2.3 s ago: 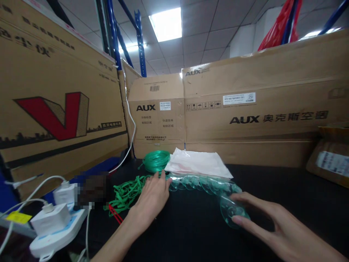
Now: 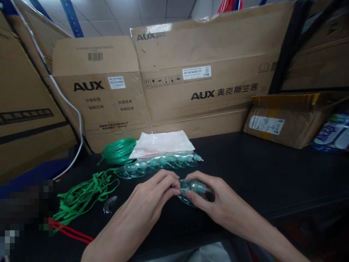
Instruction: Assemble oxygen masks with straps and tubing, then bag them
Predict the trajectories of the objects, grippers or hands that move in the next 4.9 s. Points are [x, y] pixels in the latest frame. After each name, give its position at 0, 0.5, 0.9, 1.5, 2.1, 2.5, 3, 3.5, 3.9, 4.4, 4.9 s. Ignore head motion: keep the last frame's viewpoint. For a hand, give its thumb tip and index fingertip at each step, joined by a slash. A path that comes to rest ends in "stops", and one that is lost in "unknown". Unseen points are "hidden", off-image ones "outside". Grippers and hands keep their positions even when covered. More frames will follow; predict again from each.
clear green oxygen mask: [192, 191] [189, 195] [188, 195] [189, 195] [186, 199] [188, 192] [186, 180] [188, 192] [193, 191] [195, 188] [193, 188]
curved metal nose clip: hidden hidden [175, 185] [172, 190] [170, 194] [174, 184] [181, 176] [183, 182] [185, 188] [188, 188] [189, 186]
left hand: [175, 190]/[181, 194] [176, 193]/[185, 185] [167, 183]/[179, 180] [173, 190]/[181, 198] [177, 202]/[180, 190] [178, 185]/[171, 180] [179, 172]/[181, 179] [181, 183]/[179, 186] [185, 188]/[185, 187] [185, 187]/[185, 187] [182, 184]/[184, 190]
right hand: [185, 193]/[183, 191] [184, 196]/[181, 194] [184, 197]/[183, 196] [182, 197]/[181, 196] [184, 210]/[178, 198] [183, 199]/[177, 184] [188, 182]/[181, 164] [190, 188]/[188, 184] [191, 186]/[189, 187] [190, 185]/[187, 181] [188, 192]/[187, 189]

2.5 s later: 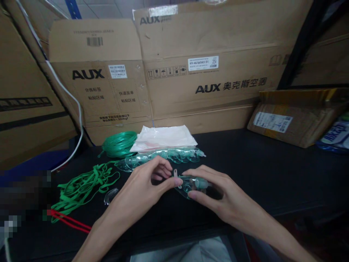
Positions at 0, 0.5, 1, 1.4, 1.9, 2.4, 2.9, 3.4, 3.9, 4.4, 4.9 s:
clear green oxygen mask: [191, 187] [190, 175] [193, 187] [198, 187] [200, 183] [197, 183] [196, 184] [203, 189] [210, 203] [212, 210] [213, 216]
curved metal nose clip: [177, 178] [185, 171] [187, 177] [189, 182] [192, 183] [193, 181] [194, 186] [201, 192] [213, 218] [216, 224] [221, 228]
left hand: [181, 179]/[173, 175] [183, 166]/[184, 174] [186, 178]/[183, 181] [189, 183]/[189, 182] [189, 182]/[189, 182] [186, 179]/[188, 185] [184, 182]/[188, 189] [189, 191]/[197, 198] [190, 203]/[210, 207] [194, 213]/[208, 225] [195, 220]/[217, 242]
right hand: [186, 194]/[179, 178] [192, 177]/[185, 159] [195, 184]/[192, 179] [197, 181]/[194, 182] [195, 180]/[191, 176] [193, 187]/[191, 184] [194, 195]/[192, 193] [204, 197]/[202, 193] [223, 205]/[214, 210] [229, 218]/[216, 220] [226, 215]/[216, 224]

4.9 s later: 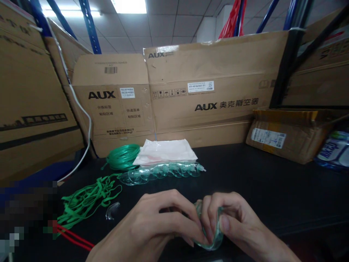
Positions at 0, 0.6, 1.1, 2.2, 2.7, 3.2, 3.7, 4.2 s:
clear green oxygen mask: [209, 226] [208, 233] [201, 219] [217, 239] [218, 242] [206, 236] [185, 207] [185, 210]
curved metal nose clip: [216, 237] [210, 231] [206, 226] hidden hidden hidden hidden [185, 208]
left hand: [194, 230]/[213, 250] [192, 237]/[208, 257] [196, 226]/[202, 232] [206, 253]/[211, 258] outside [201, 243]/[200, 239] [199, 224]/[188, 213] [111, 179]/[105, 186]
right hand: [220, 225]/[212, 235] [220, 235]/[211, 245] [207, 225]/[204, 237] outside/[217, 253] outside outside/[206, 245] [182, 225]/[174, 199] [177, 219]/[171, 199]

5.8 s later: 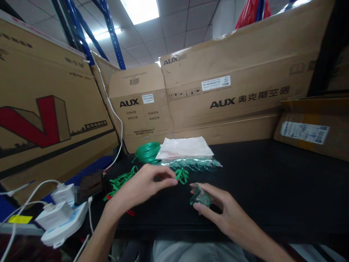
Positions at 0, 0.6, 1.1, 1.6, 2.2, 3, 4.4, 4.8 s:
clear green oxygen mask: [200, 197] [210, 181] [215, 176] [210, 183] [208, 185] [206, 188] [205, 190] [203, 192]
curved metal nose clip: [200, 194] [211, 175] [217, 170] hidden hidden [207, 179] [205, 180] hidden
green elastic strap: [181, 175] [183, 195] [196, 184] [193, 180] [194, 185] [190, 192] [188, 201] [197, 196]
left hand: [176, 180]/[175, 182] [180, 185]/[180, 188] [195, 197]/[204, 196] [191, 182]/[196, 186] [192, 182]/[195, 184] [201, 185]/[197, 182] [196, 187]/[198, 181] [209, 201]/[211, 183]
right hand: [193, 203]/[188, 189] [205, 182]/[203, 173] [211, 175]/[211, 176] [208, 179]/[203, 181] [208, 180]/[202, 182] [204, 186]/[201, 181] [207, 190]/[210, 197] [207, 194]/[208, 201]

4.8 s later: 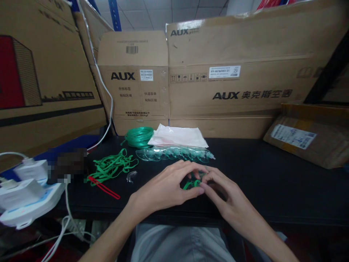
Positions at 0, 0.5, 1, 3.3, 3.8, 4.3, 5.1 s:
clear green oxygen mask: [197, 182] [197, 179] [191, 181] [189, 185] [189, 183] [198, 177] [206, 183]
green elastic strap: [191, 185] [189, 185] [190, 186] [188, 178] [187, 175] [187, 171] [186, 196]
left hand: [203, 191]/[206, 174] [197, 188]/[201, 180] [195, 190]/[197, 183] [189, 177]/[194, 176] [190, 177]/[194, 177] [198, 176]/[200, 172] [186, 181]/[190, 178]

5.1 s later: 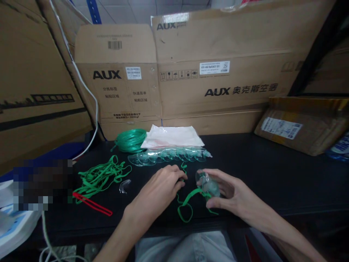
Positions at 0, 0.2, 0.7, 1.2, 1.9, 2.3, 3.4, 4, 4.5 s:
clear green oxygen mask: [207, 185] [209, 182] [210, 182] [205, 173] [203, 175] [201, 178] [204, 178] stops
green elastic strap: [187, 202] [182, 199] [186, 203] [199, 196] [191, 194] [191, 194] [191, 191] [191, 190] [190, 189]
left hand: [186, 184]/[189, 181] [176, 190]/[181, 191] [184, 174]/[182, 179] [195, 163]/[189, 163] [189, 164]/[180, 165] [196, 167]/[186, 165] [196, 169]/[184, 169] [194, 167]/[183, 168] [197, 170]/[189, 171]
right hand: [203, 205]/[197, 174] [205, 202]/[199, 171] [208, 210]/[198, 173] [204, 186]/[199, 167] [200, 184]/[202, 174] [199, 189]/[202, 172] [201, 189]/[207, 171] stops

